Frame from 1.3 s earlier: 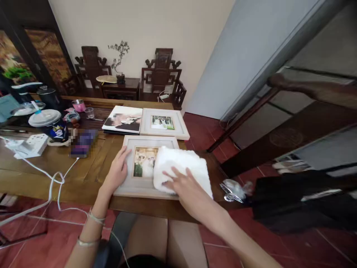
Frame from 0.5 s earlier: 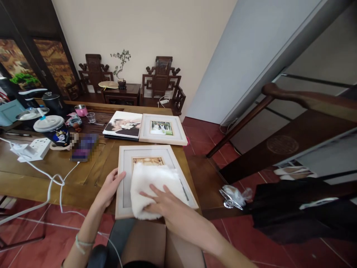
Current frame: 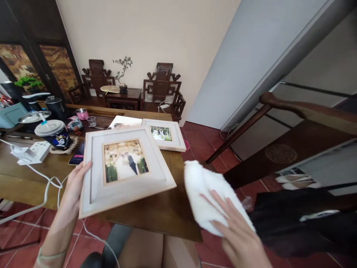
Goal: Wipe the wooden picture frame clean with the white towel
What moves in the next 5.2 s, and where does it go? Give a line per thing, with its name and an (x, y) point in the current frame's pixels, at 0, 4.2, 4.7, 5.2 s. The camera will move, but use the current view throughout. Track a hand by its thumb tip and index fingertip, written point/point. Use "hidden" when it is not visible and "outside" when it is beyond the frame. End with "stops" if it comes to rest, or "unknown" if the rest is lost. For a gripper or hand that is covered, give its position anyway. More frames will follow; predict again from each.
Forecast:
white towel: (215, 199) (196, 209) (189, 204) (192, 202)
wooden frame with golden-toned wedding photo: (125, 162) (161, 132) stops
wooden frame with green garden wedding photo: (162, 134) (140, 182) (121, 176) (135, 178)
left hand: (95, 164)/(95, 162) (107, 202)/(105, 210) (87, 208)/(84, 206) (105, 201)/(102, 208)
right hand: (221, 230)/(205, 231) (180, 145)/(180, 137) (177, 221)/(171, 199) unknown

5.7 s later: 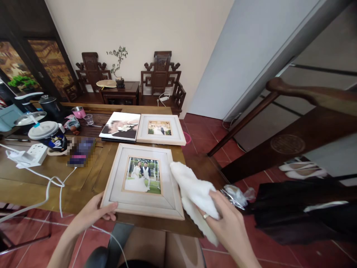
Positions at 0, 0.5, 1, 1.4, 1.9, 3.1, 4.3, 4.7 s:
white towel: (195, 197) (222, 170) (180, 164) (175, 151) (159, 152) (179, 173) (168, 188) (165, 153)
left hand: (120, 204)/(117, 200) (121, 171)/(118, 159) (129, 169)/(133, 160) (128, 169)/(134, 160) (122, 170)/(133, 161) (128, 167)/(134, 158) stops
right hand: (203, 203)/(206, 194) (220, 176)/(240, 163) (191, 186)/(166, 174) (180, 171)/(159, 161) (160, 162)/(144, 157) (177, 190)/(160, 182) (174, 211)/(148, 200) (165, 165)/(149, 157)

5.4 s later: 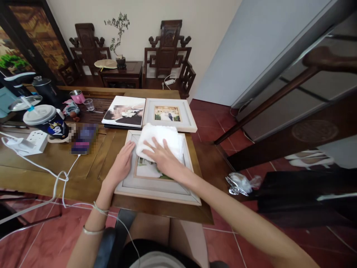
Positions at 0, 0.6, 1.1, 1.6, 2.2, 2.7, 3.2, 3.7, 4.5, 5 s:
white towel: (160, 144) (175, 180) (174, 182) (166, 182) (201, 183) (160, 181) (197, 164) (198, 175) (156, 138) (197, 157)
right hand: (163, 161)/(141, 154) (185, 202)/(155, 203) (181, 208)/(153, 203) (166, 204)/(143, 201) (218, 214)/(185, 206) (167, 207)/(143, 202) (207, 183)/(183, 179) (215, 200)/(186, 195) (161, 150)/(143, 149) (203, 173)/(178, 172)

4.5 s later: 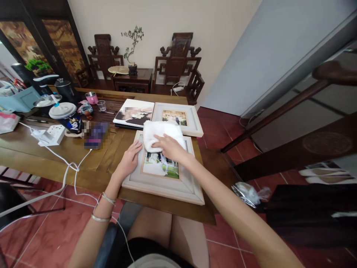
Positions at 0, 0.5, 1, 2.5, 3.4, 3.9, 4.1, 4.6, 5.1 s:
white towel: (163, 138) (202, 157) (197, 157) (156, 160) (187, 185) (202, 151) (177, 135) (197, 139) (204, 179)
left hand: (138, 152)/(146, 147) (138, 152)/(145, 146) (138, 153)/(146, 146) (135, 150)/(140, 138) (140, 154)/(145, 147) stops
right hand: (167, 149)/(150, 147) (207, 173)/(183, 171) (199, 173)/(177, 165) (147, 177)/(136, 173) (178, 202)/(163, 199) (197, 164)/(181, 157) (174, 147)/(160, 140) (195, 150)/(179, 150) (211, 197)/(181, 191)

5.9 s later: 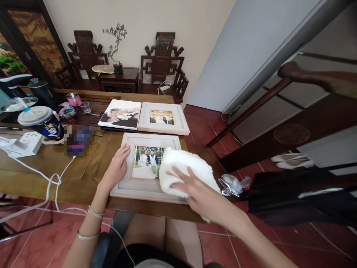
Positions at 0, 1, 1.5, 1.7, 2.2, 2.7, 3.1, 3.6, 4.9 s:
white towel: (189, 175) (180, 145) (187, 181) (182, 172) (177, 155) (179, 161) (179, 155) (176, 149) (168, 167)
right hand: (196, 198)/(169, 189) (188, 162)/(166, 154) (187, 199)/(165, 191) (186, 192)/(162, 182) (177, 172)/(159, 163) (182, 180)/(160, 169) (176, 172)/(160, 163) (187, 172)/(159, 160) (172, 182)/(150, 179)

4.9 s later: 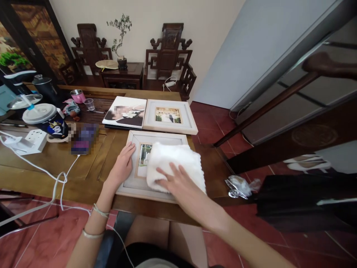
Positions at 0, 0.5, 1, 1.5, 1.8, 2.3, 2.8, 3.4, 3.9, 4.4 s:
white towel: (176, 168) (161, 143) (158, 175) (159, 178) (191, 184) (190, 189) (206, 161) (157, 135) (197, 148) (192, 169)
right hand: (180, 185)/(156, 180) (164, 159)/(144, 152) (161, 193)/(141, 195) (164, 199)/(141, 200) (198, 208)/(169, 205) (180, 209)/(166, 208) (206, 181)/(184, 174) (159, 149)/(143, 147) (201, 165)/(179, 160) (199, 193)/(171, 183)

